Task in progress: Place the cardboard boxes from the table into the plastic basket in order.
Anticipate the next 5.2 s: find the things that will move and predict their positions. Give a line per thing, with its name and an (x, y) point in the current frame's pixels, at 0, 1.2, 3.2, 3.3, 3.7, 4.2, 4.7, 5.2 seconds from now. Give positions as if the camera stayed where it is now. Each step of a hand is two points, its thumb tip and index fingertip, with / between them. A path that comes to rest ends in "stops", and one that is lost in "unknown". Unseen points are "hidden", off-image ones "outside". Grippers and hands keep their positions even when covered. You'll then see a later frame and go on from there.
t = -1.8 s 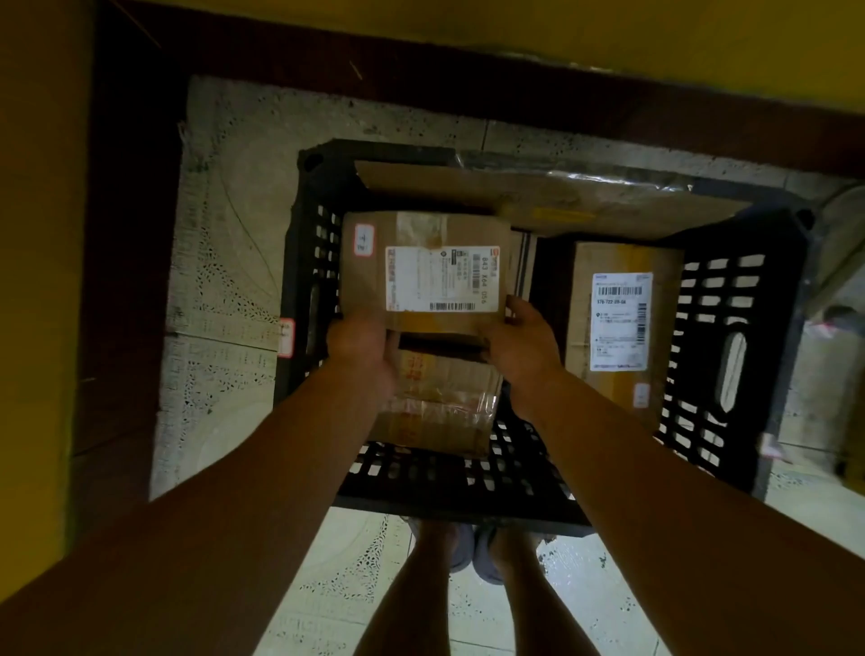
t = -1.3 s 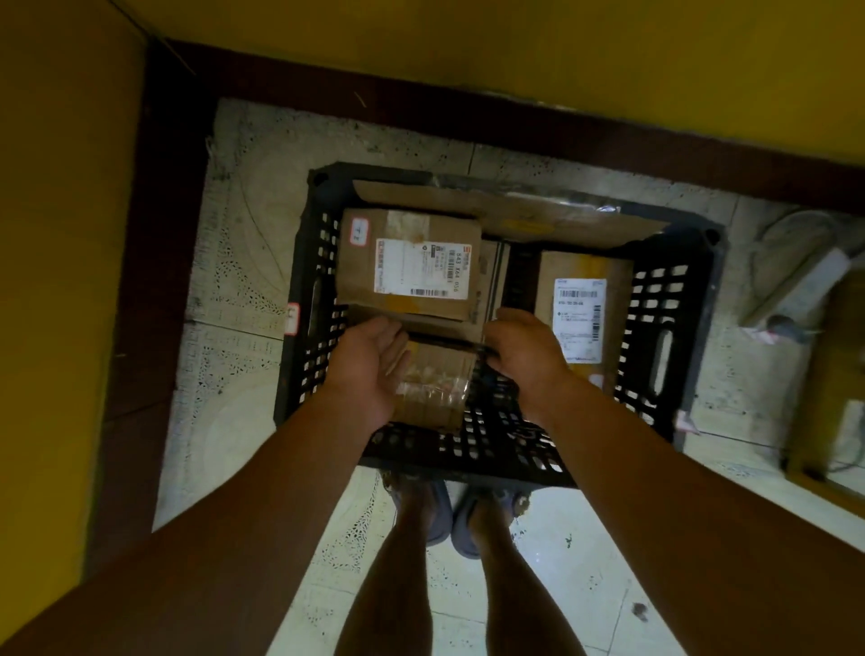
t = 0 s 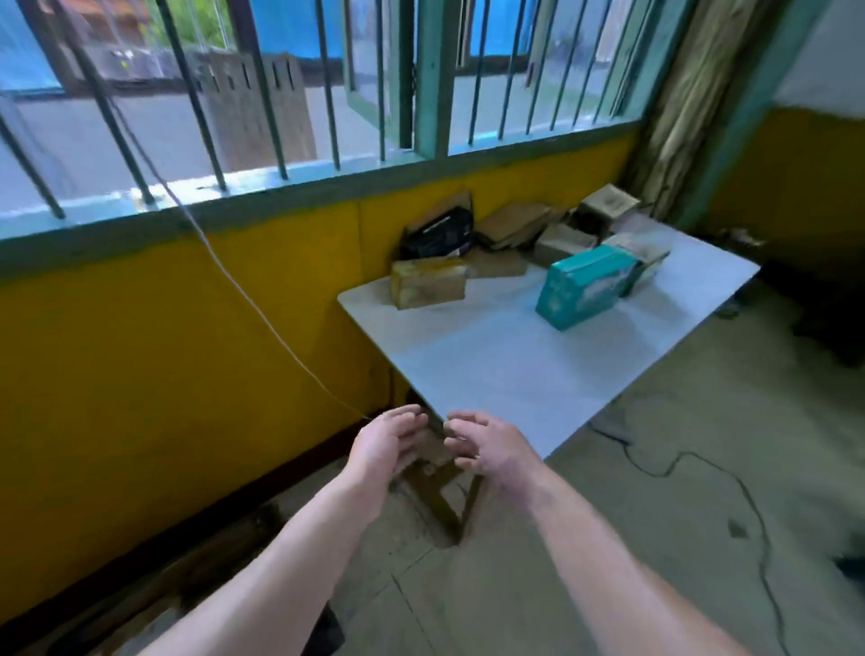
teal box with airplane print: (587, 285) (618, 247) hidden (647, 160) (619, 247) (556, 450) (320, 536) (210, 563)
left hand: (414, 417)/(424, 408) (593, 293)/(556, 264) unknown
right hand: (450, 423)/(443, 419) (646, 256)/(646, 253) unknown

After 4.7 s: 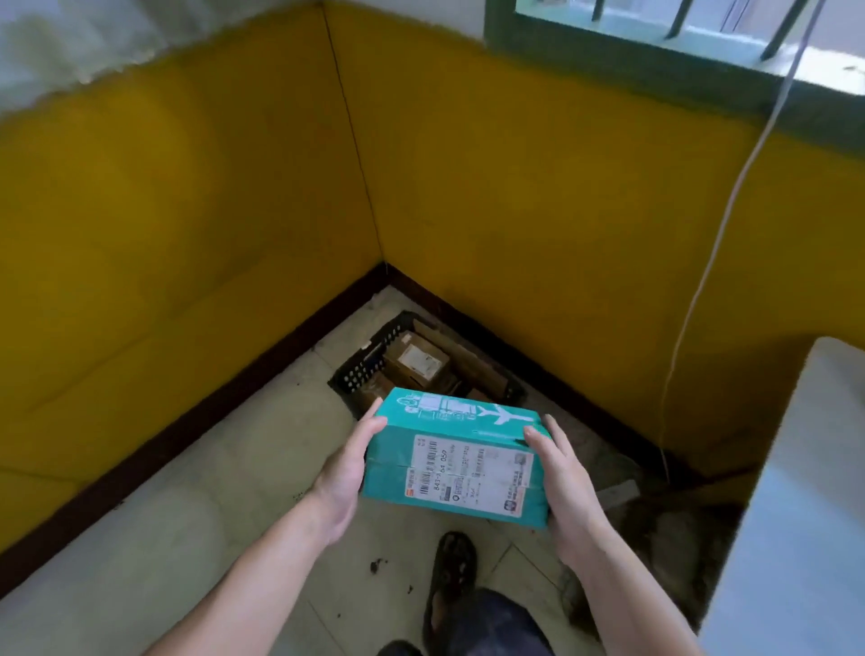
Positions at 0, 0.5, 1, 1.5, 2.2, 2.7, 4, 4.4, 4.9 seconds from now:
teal box with airplane print: (457, 457) (439, 386) (437, 395) (463, 395) (469, 389) stops
left hand: (388, 415)/(394, 397) (395, 368)/(398, 355) (407, 379)/(418, 368) (433, 392)/(436, 382) (444, 390)/(448, 381) (469, 364)/(475, 359) outside outside unknown
right hand: (521, 432)/(539, 414) (481, 390)/(497, 392) (459, 411)/(467, 404) (477, 416)/(483, 409) (482, 407)/(487, 397) (494, 387)/(505, 382) outside unknown

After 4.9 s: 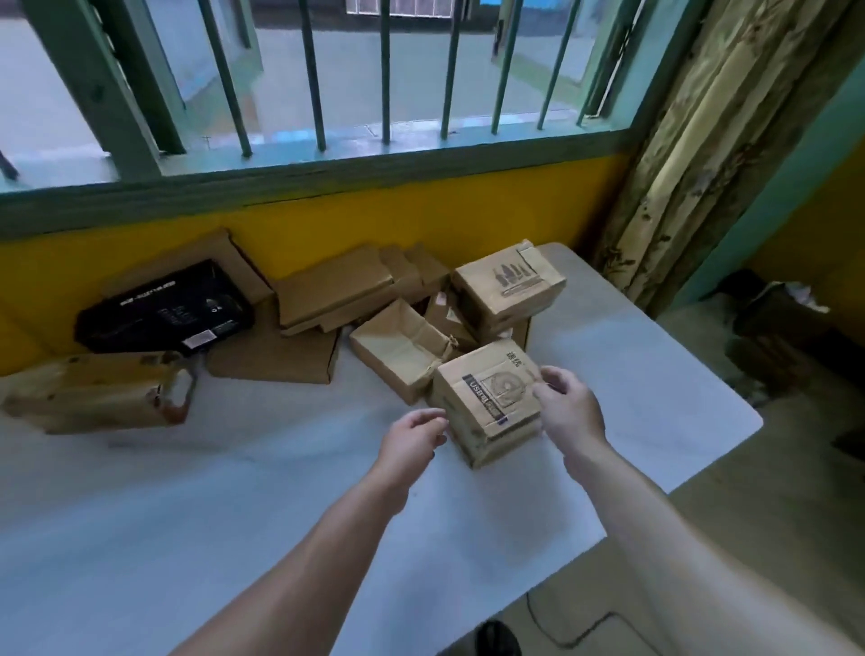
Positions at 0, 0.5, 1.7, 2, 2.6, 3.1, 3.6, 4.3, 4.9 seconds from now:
square taped cardboard box with round fan print: (491, 399) (487, 392) (412, 403) (416, 364) (445, 338) (281, 499) hidden outside outside
left hand: (443, 421)/(448, 414) (472, 402)/(464, 402) (382, 458)/(364, 413) (361, 414)/(373, 394) (386, 387)/(412, 382) (132, 636)/(170, 532) unknown
right hand: (534, 381)/(534, 368) (538, 362)/(531, 370) (469, 398)/(456, 367) (479, 359)/(482, 338) (508, 324)/(520, 299) (367, 441)/(353, 426) outside outside outside

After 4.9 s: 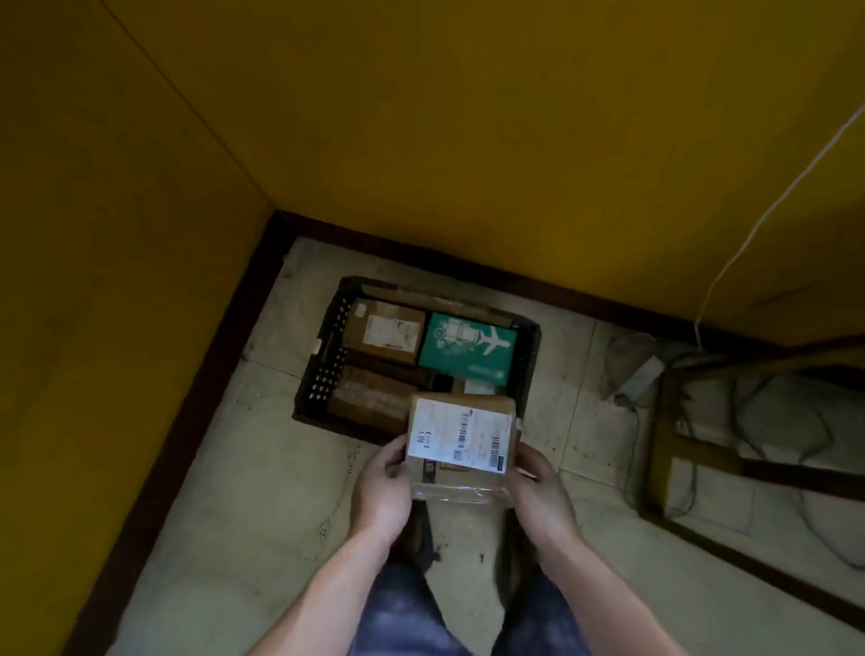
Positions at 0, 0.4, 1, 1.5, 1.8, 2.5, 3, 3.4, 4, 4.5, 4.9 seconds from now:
square taped cardboard box with round fan print: (461, 446) (460, 415) (469, 415) stops
left hand: (413, 453)/(413, 432) (437, 412)/(445, 401) (446, 410)/(444, 400) (490, 372)/(498, 361) (586, 370)/(613, 369) unknown
right hand: (492, 457)/(504, 437) (474, 422)/(482, 413) (483, 429)/(485, 417) (546, 406)/(548, 391) (657, 450)/(655, 423) unknown

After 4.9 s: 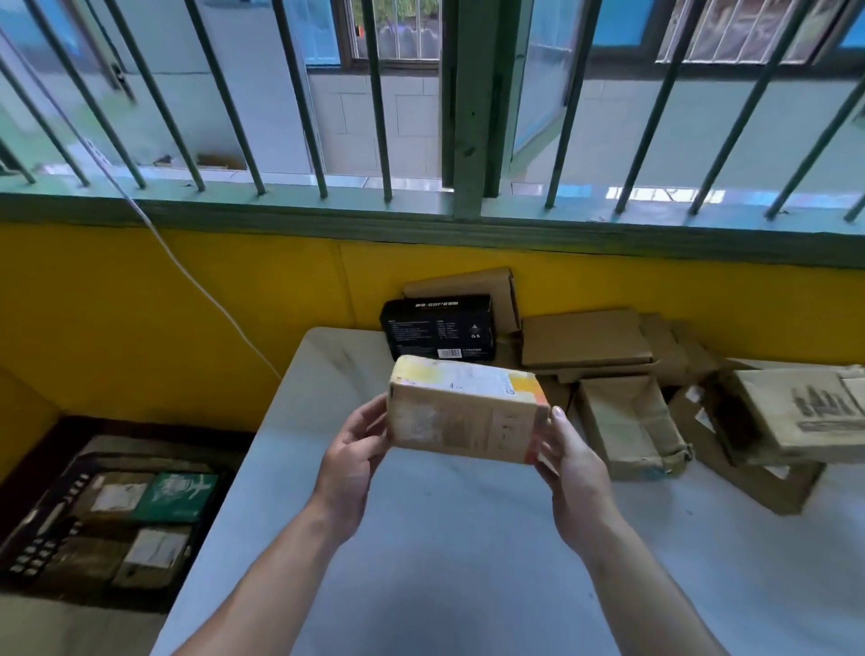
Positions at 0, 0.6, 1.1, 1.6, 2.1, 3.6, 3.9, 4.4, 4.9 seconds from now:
oblong cardboard box with yellow tape: (466, 408) (478, 403) (508, 384) (335, 440) outside (44, 553) (71, 566) (41, 561) (38, 571)
left hand: (389, 436)/(398, 396) (368, 399)/(380, 380) (378, 383)/(383, 351) (188, 493)/(225, 447) outside (4, 544)/(21, 538) (33, 556)/(44, 557) (9, 543)/(18, 542) outside
right hand: (549, 411)/(520, 416) (560, 425)/(551, 397) (620, 410)/(606, 375) (420, 442)/(401, 419) outside/(1, 595) (37, 543)/(30, 545) (73, 552)/(71, 558) (62, 552)/(56, 555) outside

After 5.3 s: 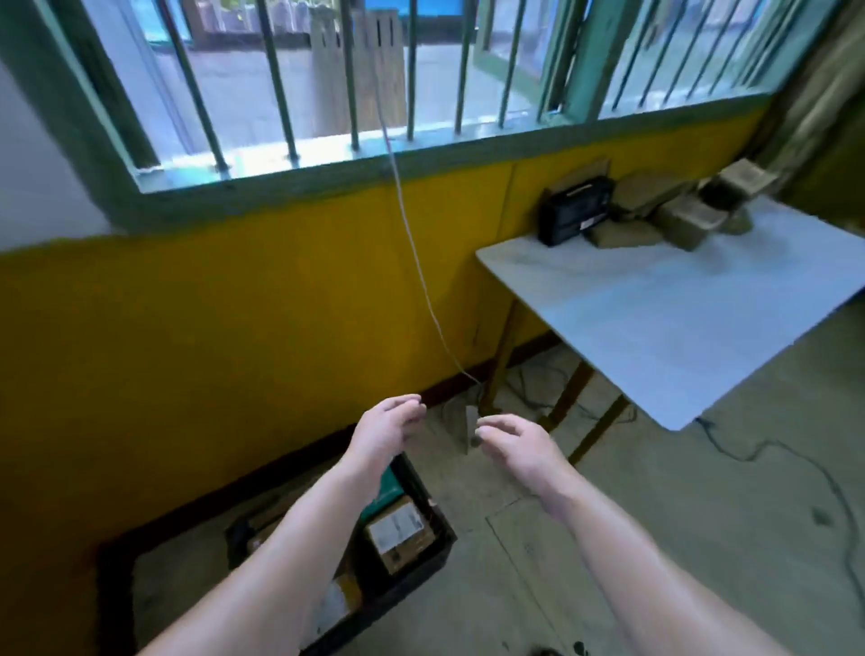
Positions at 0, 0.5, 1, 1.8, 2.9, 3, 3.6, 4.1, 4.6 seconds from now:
small brown box with blue-topped label: (689, 220) (689, 220) (689, 220) (689, 222) (717, 215) (713, 216) (743, 175) (755, 175) (687, 257)
left hand: (414, 401)/(426, 396) (737, 327)/(733, 329) (782, 269)/(783, 271) (713, 220)/(697, 227) (750, 169)/(727, 187) (741, 173)/(724, 189) (818, 128)/(767, 137) (842, 124)/(783, 135) (794, 234)/(746, 256)
right hand: (478, 427)/(472, 422) (798, 361)/(781, 359) (828, 287)/(819, 285) (743, 210)/(733, 209) (779, 168)/(754, 170) (778, 171)/(752, 171) (819, 132)/(781, 141) (839, 132)/(801, 136) (757, 208)/(717, 209)

